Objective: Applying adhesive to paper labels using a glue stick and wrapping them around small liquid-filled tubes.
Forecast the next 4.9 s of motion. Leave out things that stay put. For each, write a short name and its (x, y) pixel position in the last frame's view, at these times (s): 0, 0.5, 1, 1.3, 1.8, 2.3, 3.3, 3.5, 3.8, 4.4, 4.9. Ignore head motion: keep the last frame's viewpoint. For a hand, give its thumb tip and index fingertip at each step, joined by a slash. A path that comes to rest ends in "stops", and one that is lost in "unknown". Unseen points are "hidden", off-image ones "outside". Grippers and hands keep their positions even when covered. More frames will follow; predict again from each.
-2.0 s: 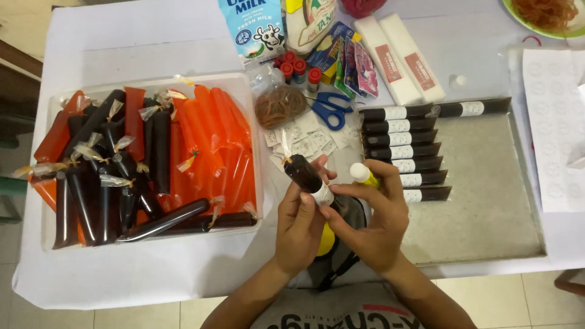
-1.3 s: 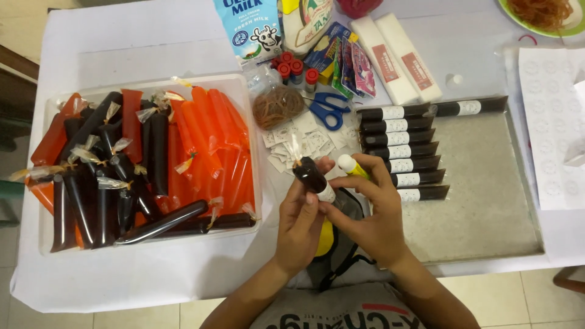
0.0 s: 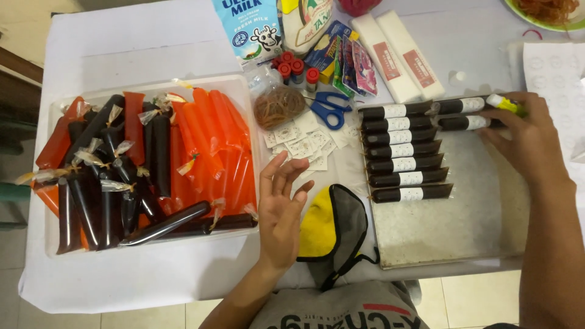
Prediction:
yellow and white glue stick: (506, 105) (505, 104) (509, 102) (500, 102) (521, 97) (409, 156) (356, 182) (358, 180) (364, 175) (346, 189) (351, 190)
left hand: (302, 194)/(285, 158) (305, 194)/(288, 158) (306, 195)/(295, 161) (305, 195)/(297, 167) (292, 190)/(282, 170) (297, 186)/(285, 167) (322, 169)/(320, 158) (313, 168)/(318, 169) (324, 164)/(325, 164) (303, 170)/(324, 153) (321, 188)/(322, 150)
right hand: (485, 131)/(487, 110) (483, 127)/(486, 109) (479, 122)/(487, 106) (473, 126)/(478, 108) (500, 118)/(489, 97) (374, 215)/(385, 174) (336, 225)/(339, 196) (337, 223)/(340, 195) (342, 214)/(344, 187) (336, 197)/(340, 176) (337, 190)/(346, 177)

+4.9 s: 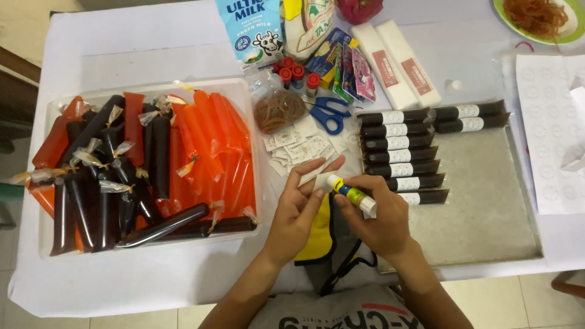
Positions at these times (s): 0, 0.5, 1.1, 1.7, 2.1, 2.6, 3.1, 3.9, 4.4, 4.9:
yellow and white glue stick: (352, 195) (377, 156) (359, 156) (359, 151) (341, 170) (349, 173) stops
small white paper label: (317, 173) (336, 185) (341, 172) (342, 166) (346, 162) stops
dark liquid-filled tube: (161, 157) (161, 157) (161, 157) (163, 143) (163, 144) (198, 190) (322, 250) (319, 231) (313, 231) (309, 231)
yellow and gray cloth: (328, 236) (328, 236) (328, 236) (328, 236) (328, 236) (329, 243) (351, 241) (327, 231) (329, 240) (331, 240)
left hand: (322, 193)/(324, 155) (325, 191)/(320, 191) (206, 156)/(196, 146) (174, 157)/(144, 124) (170, 155)/(148, 140) (211, 198)/(187, 176) (314, 258)/(341, 234) (324, 237)/(327, 218) (318, 235)/(322, 223) (316, 229)/(321, 214)
right hand: (338, 194)/(346, 182) (380, 169)/(375, 161) (338, 175)/(342, 172) (360, 174)/(342, 165) (341, 178)/(348, 167) (338, 222)/(334, 219) (360, 202)/(340, 215) (332, 235)/(337, 212) (332, 218)/(328, 225) (335, 213)/(330, 221)

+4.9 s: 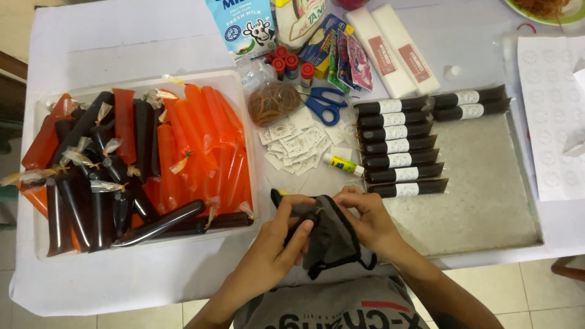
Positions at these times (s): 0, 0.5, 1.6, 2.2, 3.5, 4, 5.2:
dark liquid-filled tube: (303, 225) (303, 226) (306, 229) (307, 224) (322, 223) (322, 239) (342, 241)
yellow and gray cloth: (327, 233) (327, 228) (323, 228) (327, 214) (326, 206) (317, 210) (332, 216)
left hand: (311, 223)/(316, 207) (307, 221)/(310, 201) (311, 227)/(312, 202) (314, 226)/(297, 218) (322, 245)/(321, 236) (324, 245)/(328, 251) (272, 199)/(280, 211)
right hand: (332, 205)/(326, 214) (334, 202)/(331, 211) (329, 213)/(326, 216) (324, 227)/(321, 186) (346, 188)/(341, 193) (333, 219)/(327, 216) (356, 209)/(333, 193)

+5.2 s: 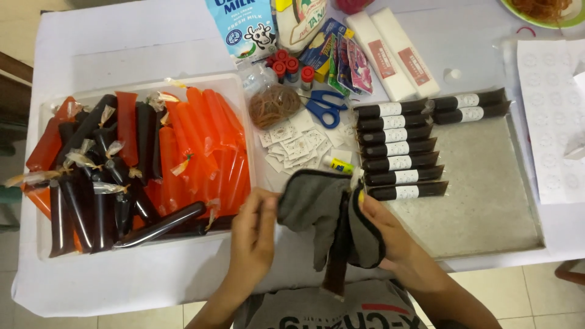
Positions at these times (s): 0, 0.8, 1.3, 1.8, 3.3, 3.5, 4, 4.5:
dark liquid-filled tube: (341, 242) (340, 218) (341, 213) (341, 209) (349, 197) (353, 195) stops
left hand: (271, 201)/(280, 212) (329, 242)/(328, 213) (324, 237)/(341, 229) (332, 248)/(336, 211) (323, 241)/(334, 224) (326, 242)/(335, 235) (323, 250)/(329, 237) (317, 246)/(310, 256)
right hand: (355, 211)/(333, 195) (336, 197)/(335, 179) (366, 175)/(355, 202) (328, 208)/(334, 206) (329, 224)/(321, 203) (352, 208)/(343, 197) (359, 205)/(342, 197) (351, 211)/(338, 206)

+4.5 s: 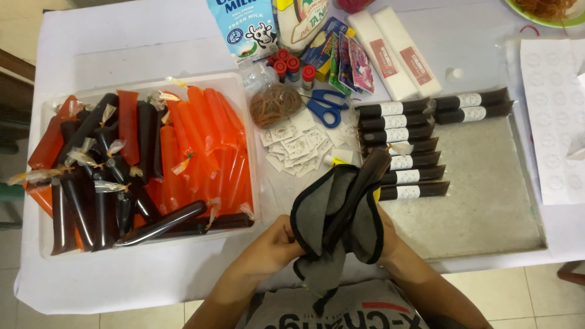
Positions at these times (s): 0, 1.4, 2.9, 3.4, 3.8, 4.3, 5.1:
dark liquid-filled tube: (356, 195) (344, 201) (356, 189) (368, 177) (384, 173) (361, 177) (327, 191)
yellow and gray cloth: (335, 224) (325, 214) (336, 226) (346, 219) (348, 201) (328, 210) (326, 240)
left hand: (318, 245)/(311, 255) (306, 220)/(313, 231) (316, 258)/(321, 222) (340, 257)/(328, 184) (305, 228)/(328, 220) (305, 221)/(306, 219) (328, 186)/(341, 171)
right hand: (353, 210)/(339, 205) (323, 235)/(327, 208) (359, 212)/(335, 206) (377, 195)/(359, 185) (392, 179)/(365, 178) (369, 177)/(341, 175) (335, 195)/(315, 197)

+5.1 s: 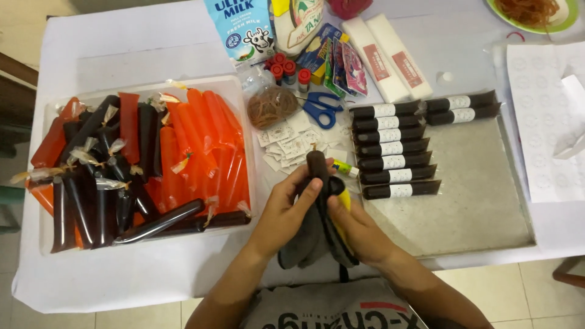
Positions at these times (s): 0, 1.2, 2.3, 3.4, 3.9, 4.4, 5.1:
yellow and white glue stick: (343, 168) (343, 168) (339, 157) (374, 194) (376, 176) (372, 171) (359, 159)
small white paper label: (337, 156) (337, 156) (330, 155) (332, 187) (326, 174) (333, 185) (322, 172)
dark liquid-filled tube: (321, 187) (250, 188) (272, 184) (285, 186) (278, 184) (298, 195) (296, 191)
left hand: (321, 181)/(334, 167) (224, 169)/(256, 160) (292, 179)/(284, 155) (315, 178)/(297, 170) (315, 172)/(290, 172) (337, 188)/(327, 167) (319, 177)/(317, 162)
right hand: (329, 191)/(310, 194) (314, 193)/(321, 192) (333, 166)/(335, 151) (344, 180)/(338, 188) (332, 172)/(334, 166) (339, 180)/(334, 178) (355, 177)/(359, 133)

